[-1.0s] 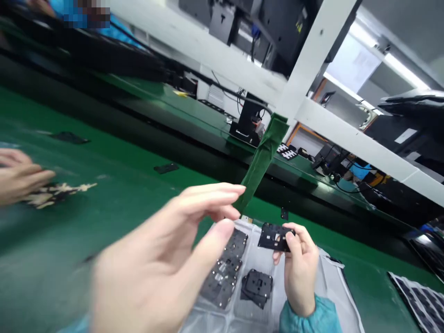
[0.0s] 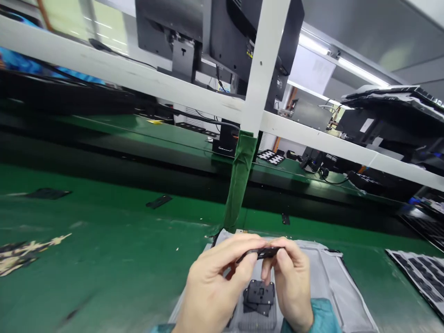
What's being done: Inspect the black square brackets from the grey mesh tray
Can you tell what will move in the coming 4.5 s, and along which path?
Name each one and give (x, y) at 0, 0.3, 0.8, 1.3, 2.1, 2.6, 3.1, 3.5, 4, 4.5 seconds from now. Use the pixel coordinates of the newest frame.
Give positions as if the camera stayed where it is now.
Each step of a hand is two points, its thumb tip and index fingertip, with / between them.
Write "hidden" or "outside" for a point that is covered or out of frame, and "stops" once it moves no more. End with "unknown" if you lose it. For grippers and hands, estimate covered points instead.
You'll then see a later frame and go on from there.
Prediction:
black square bracket: (260, 253) (257, 256) (262, 258) (262, 263) (270, 251) (252, 256) (252, 256) (252, 256) hidden hidden
black square bracket: hidden hidden hidden hidden hidden hidden (240, 286) (235, 301) (236, 263) (256, 256)
left hand: (251, 250)/(264, 251) (254, 254)/(263, 255) (264, 248)/(248, 240) (265, 247)/(252, 249) (256, 249)/(257, 228) (206, 228)/(214, 219) (212, 241)/(222, 236) (220, 246)/(230, 242) (231, 235)/(239, 234) (251, 243)/(253, 242)
right hand: (277, 253)/(268, 246) (275, 255)/(268, 251) (277, 257)/(270, 250) (278, 256)/(268, 251) (283, 240)/(275, 240) (265, 241)/(263, 242) (222, 302)/(226, 277) (219, 313)/(222, 293) (237, 258)/(237, 261) (270, 247)/(254, 247)

